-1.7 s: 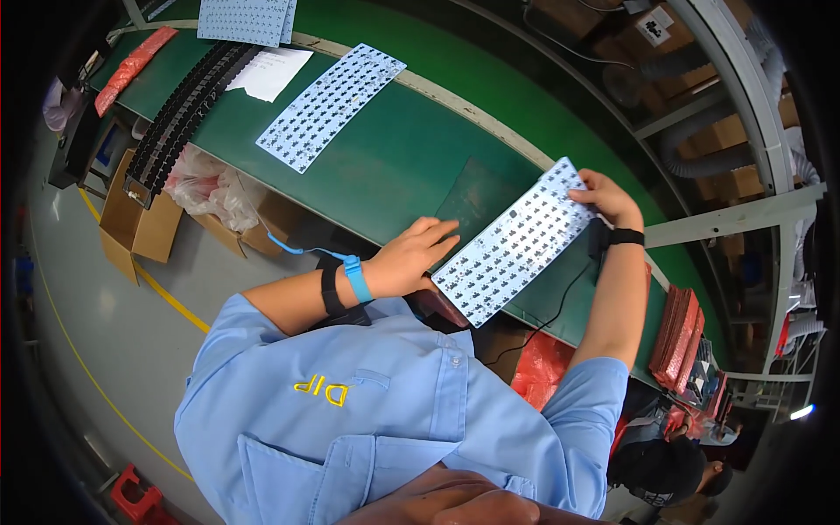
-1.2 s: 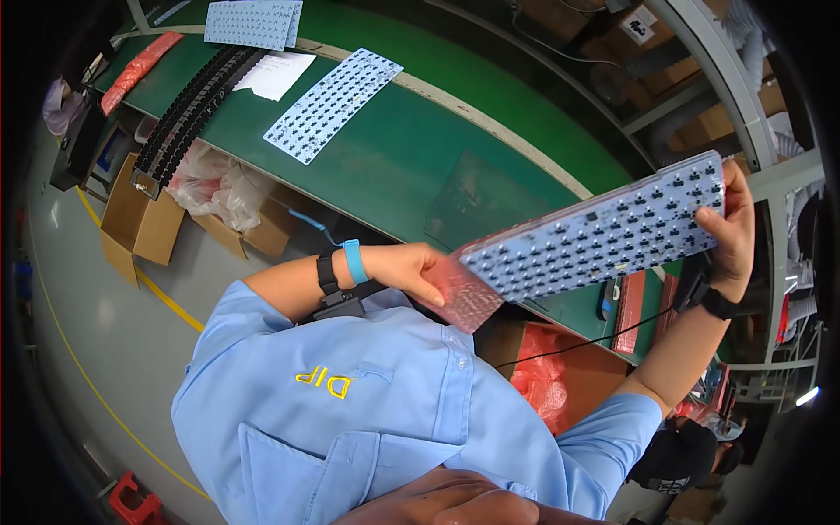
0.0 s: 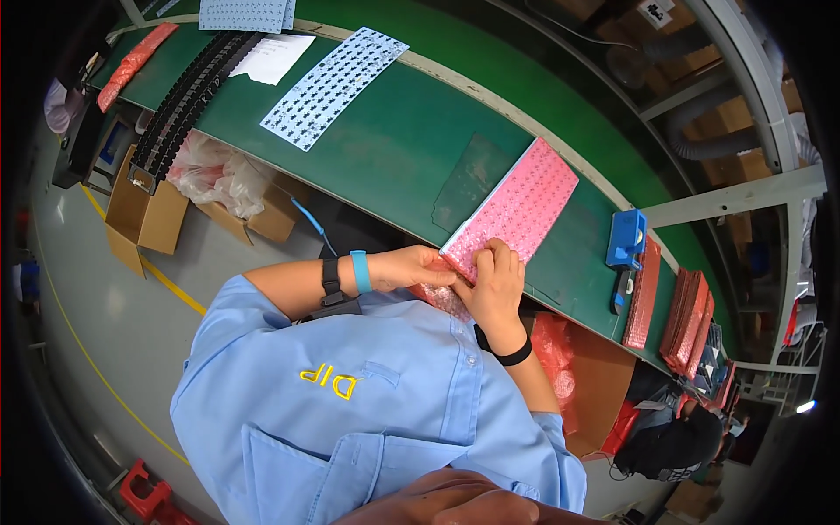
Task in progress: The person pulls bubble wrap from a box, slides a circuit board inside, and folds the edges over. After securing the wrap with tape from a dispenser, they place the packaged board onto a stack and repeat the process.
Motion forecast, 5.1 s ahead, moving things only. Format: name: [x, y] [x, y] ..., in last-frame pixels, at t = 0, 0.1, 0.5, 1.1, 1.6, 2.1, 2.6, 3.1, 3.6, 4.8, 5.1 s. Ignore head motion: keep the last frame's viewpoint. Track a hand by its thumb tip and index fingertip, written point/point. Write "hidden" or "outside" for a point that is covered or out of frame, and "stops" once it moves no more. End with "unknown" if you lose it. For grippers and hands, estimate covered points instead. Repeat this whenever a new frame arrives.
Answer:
stack of circuit boards in pink bubble wrap: [514, 210] [515, 212] [525, 227] [531, 237] [527, 215] [521, 205] [504, 238] [504, 238] [504, 238] [508, 213] [509, 213]
light blue keyboard circuit board: [333, 87] [333, 87] [333, 87] [333, 87] [333, 87] [333, 87] [335, 88] [514, 173] [534, 193] [515, 212] [517, 214]
left hand: [454, 277]/[463, 277] [457, 272]/[464, 275] [419, 261]/[416, 257] [374, 218]/[369, 210] [442, 230]/[426, 242] [423, 276]/[413, 279] [297, 145]/[280, 108] [443, 237]/[430, 169] [447, 247]/[450, 208] [447, 244]/[453, 217] [449, 245]/[454, 219]
right hand: [454, 273]/[479, 259] [456, 277]/[479, 262] [564, 207]/[582, 194] [551, 239]/[555, 221] [556, 172]/[564, 156] [473, 267]/[483, 241] unknown

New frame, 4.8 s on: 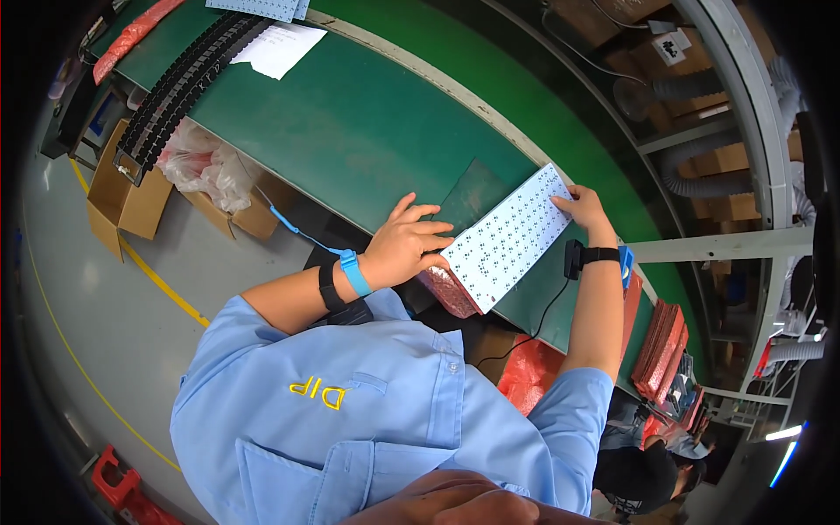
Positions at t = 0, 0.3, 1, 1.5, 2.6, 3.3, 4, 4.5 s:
stack of circuit boards in pink bubble wrap: [507, 244] [508, 244] [569, 252] [644, 259] [505, 253] [495, 281] [522, 221] [524, 222]
light blue keyboard circuit board: [508, 238] [510, 240] [569, 253] [641, 260] hidden hidden hidden hidden
left hand: [442, 267]/[451, 242] [443, 269]/[452, 243] [449, 279]/[456, 266] [449, 318]/[457, 312] [457, 292]/[460, 297] [406, 267]/[406, 252] [463, 257]/[454, 268] [442, 285]/[445, 293]
right hand: [552, 198]/[563, 191] [556, 204]/[563, 194] [643, 249]/[649, 195] [698, 296]/[726, 279] [545, 201]/[557, 193] [556, 300]/[572, 284] [575, 183]/[583, 166] [485, 282]/[493, 266]

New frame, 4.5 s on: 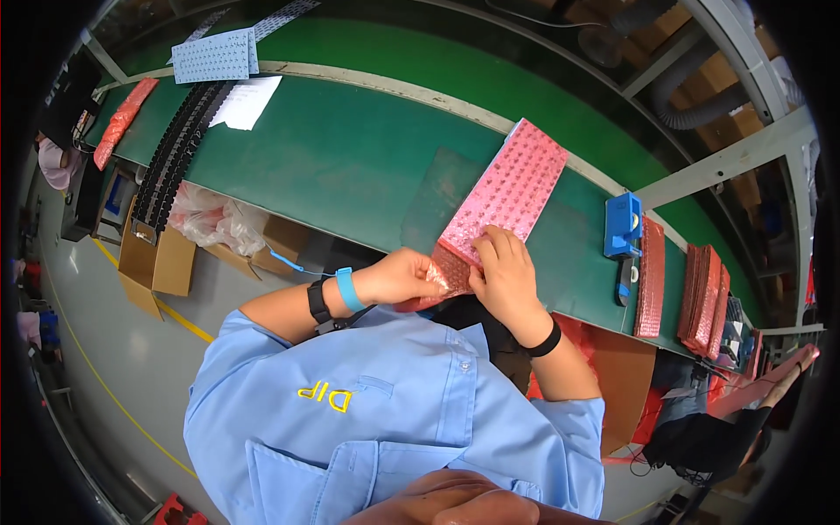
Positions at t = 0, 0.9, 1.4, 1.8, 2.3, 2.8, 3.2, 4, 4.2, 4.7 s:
stack of circuit boards in pink bubble wrap: [507, 194] [507, 198] [507, 198] [507, 198] [507, 198] [507, 198] [507, 198] [502, 208] [512, 203] [507, 251]
light blue keyboard circuit board: [283, 17] [283, 17] [283, 17] outside outside [501, 172] [511, 199] [499, 198] [510, 195] [500, 265]
left hand: [437, 277]/[444, 284] [325, 133]/[325, 125] [301, 57]/[285, 58] [306, 52]/[274, 52] [319, 42]/[293, 38] [423, 230]/[420, 154] [448, 258]/[447, 213] [452, 254]/[447, 220] [452, 256]/[449, 224] [401, 235]/[400, 212]
right hand: [478, 264]/[480, 246] [480, 271]/[484, 255] [478, 279]/[483, 265] [478, 285]/[482, 272] [474, 277]/[479, 262] [587, 182]/[570, 177] [561, 156]/[558, 158] [527, 135]/[541, 136] [546, 127]/[555, 131] [596, 273]/[616, 256]

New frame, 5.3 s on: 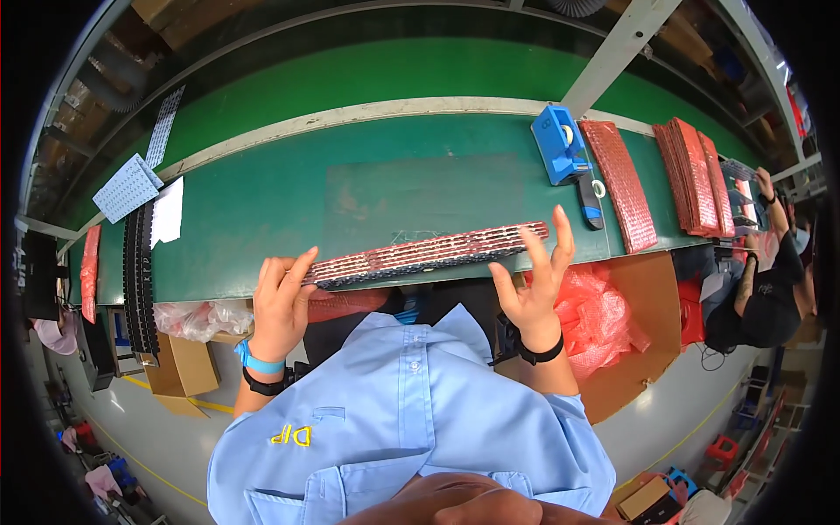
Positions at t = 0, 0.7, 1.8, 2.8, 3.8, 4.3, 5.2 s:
stack of circuit boards in pink bubble wrap: [427, 255] [431, 252] [434, 238] [649, 70] [393, 193] [395, 200] [406, 210]
light blue keyboard circuit board: [427, 269] [434, 266] [441, 250] [644, 98] hidden hidden hidden
left hand: [309, 284]/[313, 249] [305, 284]/[309, 251] [324, 273]/[325, 246] [271, 257]/[273, 248] [403, 303]/[412, 296] [400, 310]/[409, 302] [406, 315]/[413, 302]
right hand: [504, 256]/[533, 223] [505, 254]/[516, 244] [565, 232]/[570, 173] unknown

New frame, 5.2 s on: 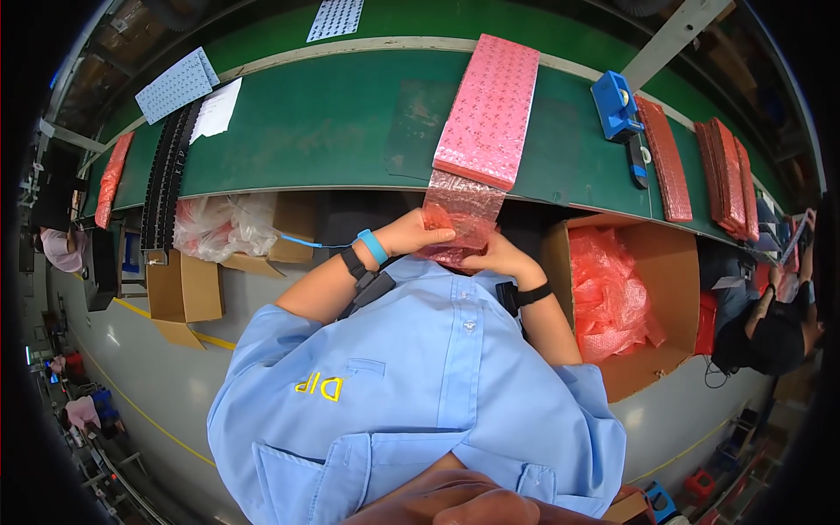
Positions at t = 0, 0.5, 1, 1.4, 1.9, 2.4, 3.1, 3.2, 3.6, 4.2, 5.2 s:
stack of circuit boards in pink bubble wrap: [487, 112] [487, 112] [487, 112] [487, 112] [487, 117] [489, 115] [489, 123] [489, 123] [510, 82] [508, 84] [493, 116]
left hand: [451, 240]/[459, 231] [460, 246]/[469, 245] [447, 258]/[456, 255] [474, 144]/[492, 162] [485, 68]/[477, 65] [496, 62]/[499, 56] [493, 62]/[479, 58] [493, 58]/[482, 56] [512, 8]/[517, 13] [458, 98]/[466, 84] [456, 184]/[470, 154]
right hand: [464, 254]/[463, 233] [488, 210]/[477, 214] [476, 235]/[472, 230] [525, 255]/[497, 223] [524, 109]/[534, 103] [515, 47]/[524, 58] [519, 53]/[521, 53] [519, 50]/[521, 51] [556, 7]/outside [494, 118]/[488, 94] [555, 82]/[562, 92]

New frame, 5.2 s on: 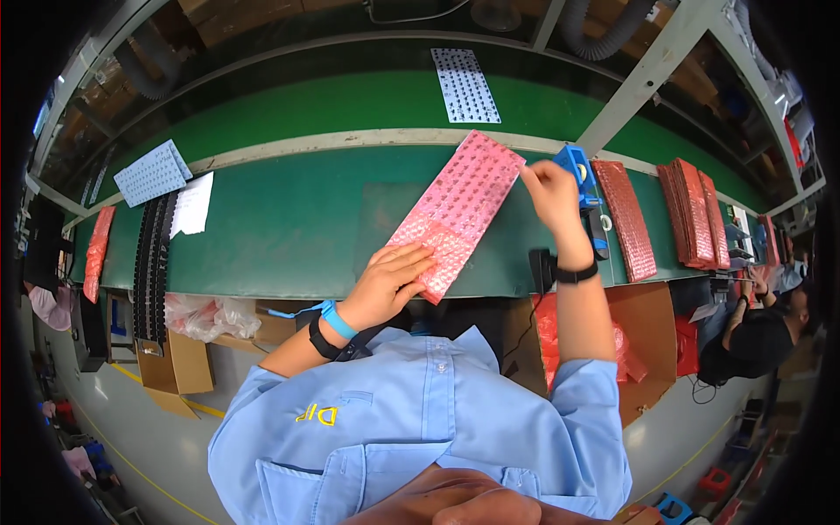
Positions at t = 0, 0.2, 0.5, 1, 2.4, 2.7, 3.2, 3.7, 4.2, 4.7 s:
light blue keyboard circuit board: [465, 85] [465, 85] [482, 76] [348, 124] [285, 216] stops
right hand: [515, 172]/[522, 179] [473, 122]/[491, 127] [471, 121]/[507, 100] [357, 175]/[380, 147] [604, 213]/[600, 222] [591, 223]/[595, 236] [455, 226]/[479, 222] [444, 235]/[463, 225] [489, 183]/[515, 170] [510, 120]/[504, 122]

